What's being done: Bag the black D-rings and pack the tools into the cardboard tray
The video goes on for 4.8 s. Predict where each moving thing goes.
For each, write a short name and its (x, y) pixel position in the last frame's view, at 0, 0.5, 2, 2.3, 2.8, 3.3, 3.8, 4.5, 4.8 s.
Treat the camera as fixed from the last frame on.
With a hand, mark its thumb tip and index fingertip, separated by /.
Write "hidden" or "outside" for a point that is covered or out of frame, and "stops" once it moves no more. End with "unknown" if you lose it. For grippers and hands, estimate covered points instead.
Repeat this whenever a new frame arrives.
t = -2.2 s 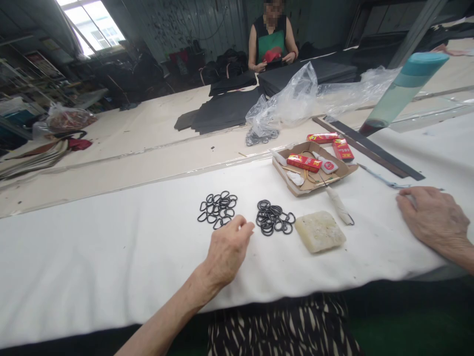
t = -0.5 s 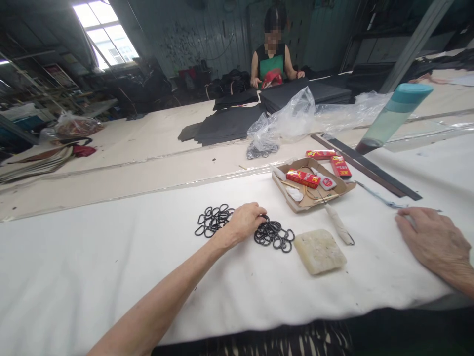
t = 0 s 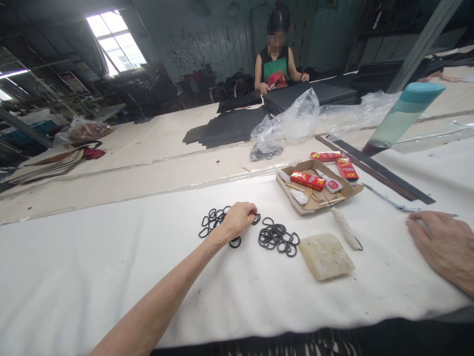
left hand: (251, 217)/(257, 217) (236, 212)/(236, 213) (241, 213)/(242, 214) (257, 236)/(260, 233) (252, 233)/(253, 235) (263, 221)/(265, 224) (264, 216)/(268, 219) (266, 223)/(275, 228) (262, 215)/(267, 216)

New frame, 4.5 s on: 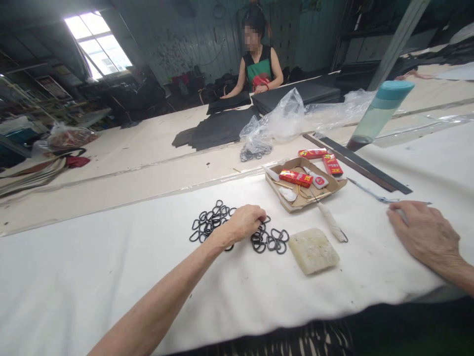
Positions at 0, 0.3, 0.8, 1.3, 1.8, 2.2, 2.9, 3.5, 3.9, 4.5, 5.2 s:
left hand: (256, 223)/(265, 227) (252, 216)/(256, 217) (249, 213)/(258, 212) (233, 210)/(236, 214) (255, 223)/(264, 223) (242, 216)/(246, 218) (249, 242)/(255, 243) (248, 238)/(258, 237) (257, 244)/(261, 246) (266, 236)/(275, 238) (247, 231)/(248, 236)

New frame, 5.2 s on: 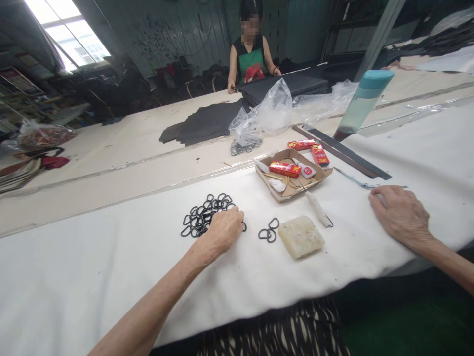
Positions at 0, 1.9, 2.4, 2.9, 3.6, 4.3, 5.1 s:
pile of black D-rings: (207, 216) (207, 216) (207, 216) (211, 231) (216, 224) (216, 225) (210, 235)
left hand: (238, 223)/(239, 228) (255, 244)/(261, 245) (202, 223)/(211, 222) (203, 218)/(208, 219) (197, 213)/(200, 209) (198, 215)/(203, 202) (193, 218)/(204, 208)

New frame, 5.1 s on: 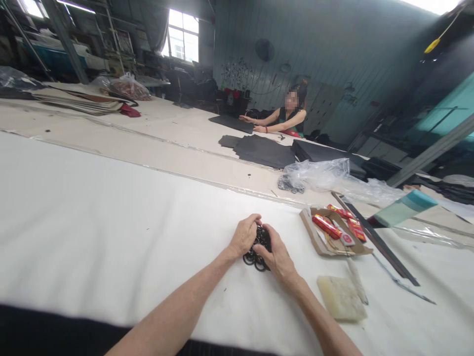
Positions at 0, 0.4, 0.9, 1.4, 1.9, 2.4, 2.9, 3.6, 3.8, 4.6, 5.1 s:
clear plastic bag of D-rings: (293, 178) (293, 178) (293, 178) (293, 178) (293, 178) (293, 178) (289, 180) (276, 163) (247, 185) (239, 202) (241, 194)
left hand: (255, 222)/(263, 219) (258, 216)/(263, 219) (255, 215)/(260, 216) (260, 218)/(265, 224) (258, 214)/(262, 223) (263, 218)/(263, 219) (261, 216)/(262, 224) (247, 205)/(247, 203) (233, 196)/(229, 188) (239, 199)/(230, 189) (225, 191)/(226, 192)
right hand: (255, 243)/(260, 225) (246, 256)/(258, 222) (250, 248)/(252, 226) (253, 250)/(252, 234) (260, 239)/(263, 223) (291, 186)/(291, 181) (291, 175)/(295, 172) (286, 147)/(287, 146) (255, 171)/(257, 169) (235, 208)/(242, 192) (260, 175)/(261, 177)

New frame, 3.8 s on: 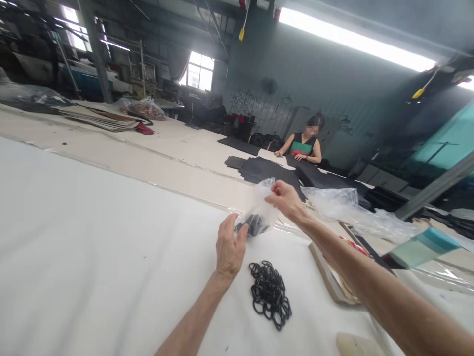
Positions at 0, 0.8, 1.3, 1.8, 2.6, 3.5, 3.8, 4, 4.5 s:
clear plastic bag of D-rings: (257, 212) (249, 232) (251, 223) (252, 229) (247, 215) (247, 236) (255, 234) (257, 237) (253, 235)
left hand: (244, 226)/(239, 215) (250, 228)/(239, 216) (237, 220)/(236, 220) (237, 217)/(240, 226) (234, 222)/(235, 233) (233, 231)/(231, 233) (240, 232)/(238, 231) (240, 231)/(238, 229) (228, 223)/(226, 226)
right hand: (267, 199)/(269, 196) (244, 239)/(251, 219) (273, 204)/(274, 206) (267, 232)/(277, 231) (264, 196)/(269, 208) (276, 206)/(278, 219) (303, 250)/(305, 240) (270, 319)/(284, 279) (251, 298)/(255, 264)

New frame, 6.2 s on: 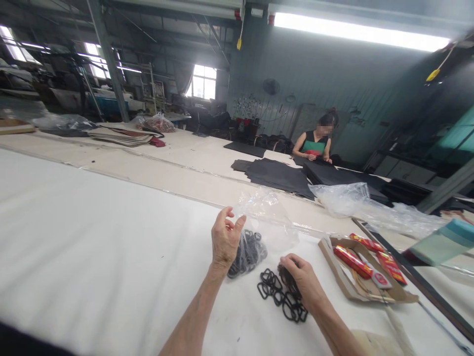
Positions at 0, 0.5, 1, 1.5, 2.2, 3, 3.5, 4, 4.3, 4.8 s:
pile of black D-rings: (286, 284) (297, 272) (254, 207) (257, 224) (282, 299) (270, 282) (267, 280) (265, 291) (265, 292) (270, 245)
clear plastic bag of D-rings: (256, 235) (254, 238) (249, 246) (251, 243) (254, 238) (262, 239) (261, 239) (258, 239) (257, 239) (252, 241)
left hand: (243, 217)/(234, 210) (251, 213)/(246, 207) (245, 211)/(242, 210) (240, 214)/(240, 209) (239, 219)/(238, 214) (243, 220)/(241, 216) (241, 220)/(239, 216) (239, 218)/(238, 215) (246, 221)/(238, 211) (245, 226)/(241, 214)
right hand: (280, 258)/(285, 270) (291, 243)/(291, 256) (253, 190)/(252, 196) (255, 207)/(250, 214) (263, 228)/(259, 230) (257, 286)/(264, 267) (259, 281)/(261, 281) (260, 284)/(261, 291) (262, 289)/(262, 297) (262, 230)/(268, 240)

